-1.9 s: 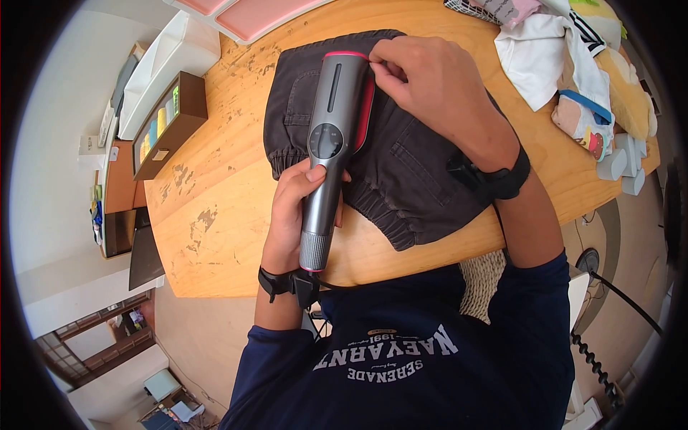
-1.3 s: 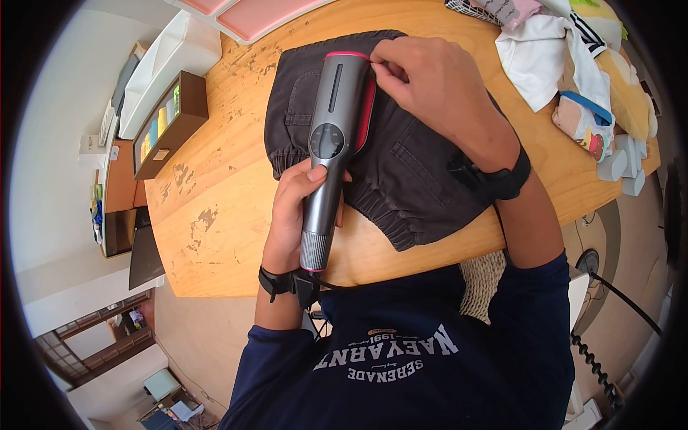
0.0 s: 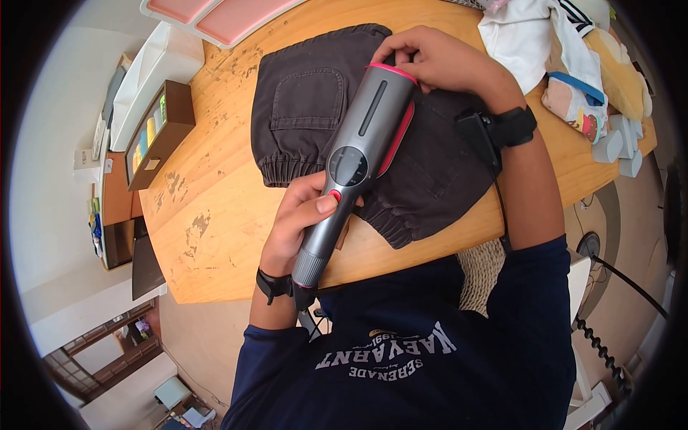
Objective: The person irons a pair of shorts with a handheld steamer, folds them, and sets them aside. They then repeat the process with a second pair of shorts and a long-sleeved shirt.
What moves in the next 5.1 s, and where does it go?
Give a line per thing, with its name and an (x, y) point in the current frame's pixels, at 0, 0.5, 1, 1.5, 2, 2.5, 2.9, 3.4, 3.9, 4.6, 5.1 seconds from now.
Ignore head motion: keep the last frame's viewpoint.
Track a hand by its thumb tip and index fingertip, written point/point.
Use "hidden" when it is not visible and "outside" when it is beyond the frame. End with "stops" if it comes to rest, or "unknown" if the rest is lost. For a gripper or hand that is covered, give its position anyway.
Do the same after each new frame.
gray and red handheld steamer: (353, 161) (387, 186) (428, 214) (432, 267) (389, 257) (308, 214) (314, 208) (297, 218) (261, 195) (255, 201) (277, 230)
left hand: (328, 199)/(356, 194) (361, 229)/(377, 212) (403, 247)/(400, 248) (407, 307)/(388, 301) (366, 305)/(355, 303) (302, 258)/(319, 246) (310, 248)/(335, 239) (297, 260)/(320, 255) (256, 215)/(291, 220) (252, 226)/(287, 226) (278, 266)/(305, 259)
right hand: (401, 69)/(378, 66) (391, 72)/(379, 67) (385, 58)/(377, 61) (384, 60)/(378, 63) (384, 65)/(379, 63) (383, 79)/(376, 67) (371, 118)/(357, 79) (365, 152)/(346, 108) (366, 151)/(347, 109) (365, 150)/(349, 109) (364, 149)/(352, 110)

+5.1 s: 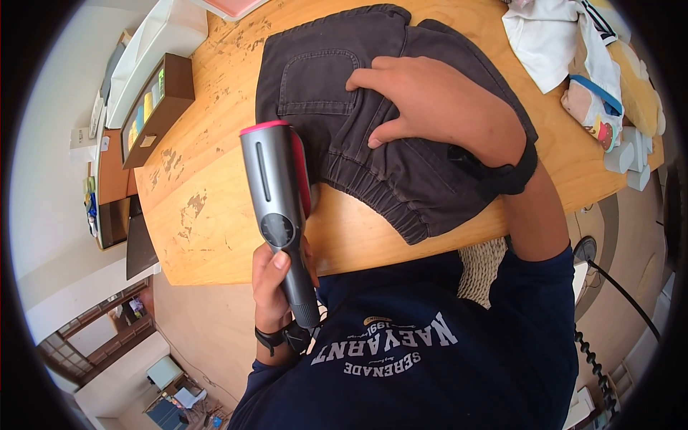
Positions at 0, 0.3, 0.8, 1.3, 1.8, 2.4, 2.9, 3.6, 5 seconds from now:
gray and red handheld steamer: (278, 214) (283, 221) (285, 223) (283, 225) (313, 228) (329, 188) (342, 165) (344, 164) (366, 96)
left hand: (279, 254)/(307, 246) (280, 263)/(308, 254) (272, 275)/(304, 260) (269, 277)/(301, 261) (293, 279)/(320, 271) (313, 229)/(337, 235) (324, 200)/(351, 208) (328, 197)/(353, 206) (358, 97)/(381, 139)
right hand: (378, 132)/(367, 90) (379, 133)/(367, 88) (385, 131)/(363, 75) (387, 135)/(363, 73) (389, 134)/(362, 73) (393, 137)/(363, 77) (395, 137)/(382, 76) (395, 130)/(379, 64) (427, 97)/(440, 28)

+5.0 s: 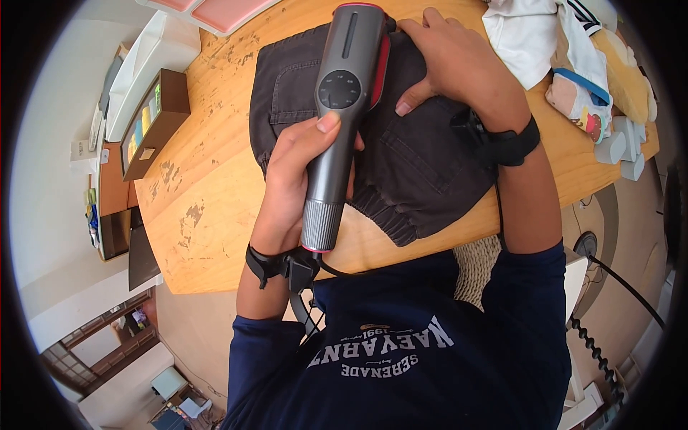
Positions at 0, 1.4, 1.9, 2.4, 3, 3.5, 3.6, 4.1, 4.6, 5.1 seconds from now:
gray and red handheld steamer: (340, 105) (414, 98) (486, 100) (485, 99) (430, 124) stops
dark gray shorts: (382, 128) (341, 118) (268, 121) (266, 127) (271, 129) (253, 139) (246, 145) (257, 143) (305, 190) (261, 212)
left hand: (333, 107)/(359, 145) (260, 105)/(244, 92) (191, 144)/(185, 137) (194, 146)/(186, 136) (218, 119)/(209, 104) (186, 128)/(175, 123) (190, 139)/(182, 133) (282, 257)/(258, 221) (302, 290)/(291, 266) (262, 277)/(249, 261)
right hand: (408, 102)/(418, 34) (448, 157)/(455, 78) (525, 158)/(492, 109) (494, 141)/(519, 108) (318, 236)/(297, 190) (278, 248)/(259, 207) (277, 256)/(251, 215) (372, 213)/(354, 199) (359, 297)/(356, 294) (313, 273)/(310, 257)

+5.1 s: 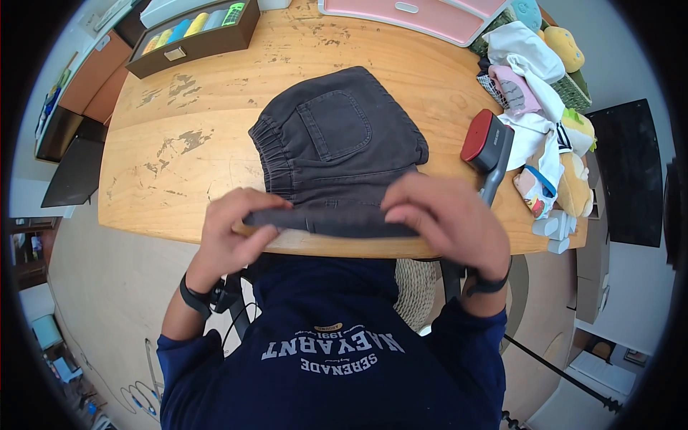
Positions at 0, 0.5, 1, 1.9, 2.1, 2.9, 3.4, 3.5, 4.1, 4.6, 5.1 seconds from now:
dark gray shorts: (339, 159) (342, 125) (336, 125) (332, 113) (325, 100) (323, 85) (321, 103) (321, 104) (351, 84) (329, 73) (329, 98)
left hand: (277, 225)/(278, 203) (280, 111)/(274, 111) (277, 109)/(263, 104) (274, 91)/(260, 79) (264, 86)/(248, 76) (301, 52)/(279, 51) (293, 69)/(283, 61) (295, 75)/(284, 60) (322, 95)/(311, 50) (288, 72)/(285, 52) (285, 79)/(286, 60)
right hand: (390, 218)/(394, 204) (388, 86)/(386, 54) (370, 92)/(370, 77) (388, 104)/(404, 84) (383, 114)/(397, 88) (370, 70)/(396, 52) (361, 70)/(360, 49) (360, 69)/(358, 49) (397, 44)/(404, 34) (386, 47)/(391, 35) (395, 46)/(371, 51)

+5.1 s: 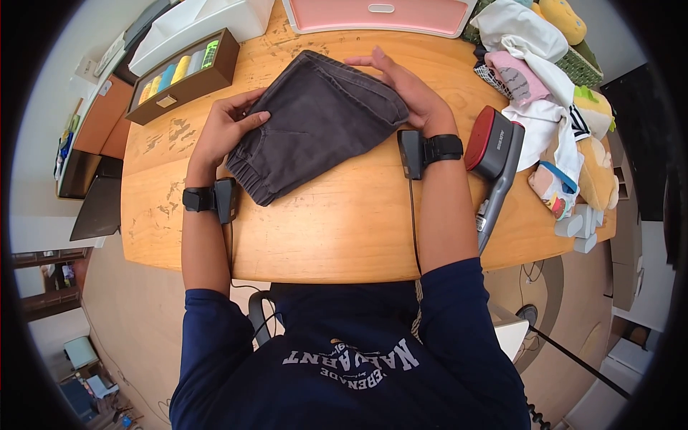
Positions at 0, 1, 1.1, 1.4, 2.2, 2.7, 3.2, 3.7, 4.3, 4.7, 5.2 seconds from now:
dark gray shorts: (312, 125) (313, 95) (310, 97) (302, 99) (295, 108) (296, 120) (294, 123) (294, 125) (296, 122) (295, 123) (298, 101)
left hand: (266, 114)/(266, 92) (261, 108)/(259, 96) (257, 108)/(256, 97) (251, 108)/(252, 96) (244, 116)/(247, 96) (233, 131)/(243, 114) (231, 130)/(244, 116) (250, 120)/(243, 122) (247, 142)/(249, 104) (250, 139)/(252, 105) (245, 91)/(243, 112)
right hand: (365, 58)/(347, 66) (357, 77)/(354, 58) (355, 85)/(351, 59) (355, 106)/(344, 64) (368, 92)/(358, 84) (374, 95)/(361, 97) (341, 99)/(355, 105) (341, 119)/(351, 104) (347, 108)/(350, 93) (345, 103)/(349, 91) (351, 70)/(350, 76)

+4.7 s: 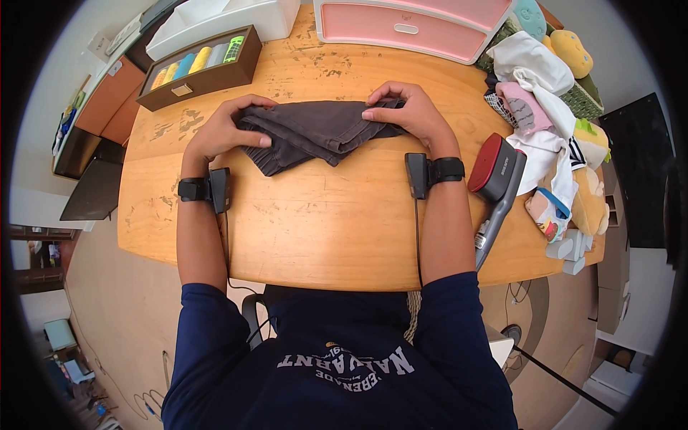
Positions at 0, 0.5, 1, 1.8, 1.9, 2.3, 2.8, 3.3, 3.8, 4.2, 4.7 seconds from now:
dark gray shorts: (316, 130) (320, 109) (315, 112) (316, 116) (317, 117) (326, 120) (341, 132) (348, 125) (338, 112) (343, 116) (340, 111)
left hand: (269, 141)/(274, 107) (269, 91)/(263, 112) (262, 94)/(254, 108) (266, 109)/(260, 108) (268, 111)/(261, 111) (259, 127)/(272, 104) (301, 142)/(320, 105) (310, 135)/(319, 120) (299, 116)/(306, 103) (308, 142)/(315, 114) (304, 142)/(307, 119)
right hand: (366, 117)/(371, 106) (375, 86)/(372, 92) (376, 92)/(381, 74) (370, 99)/(377, 91) (373, 95)/(378, 88) (386, 87)/(388, 83) (392, 87)/(394, 84) (401, 88)/(404, 75) (358, 159)/(349, 113) (361, 144)/(355, 123) (343, 142)/(353, 126)

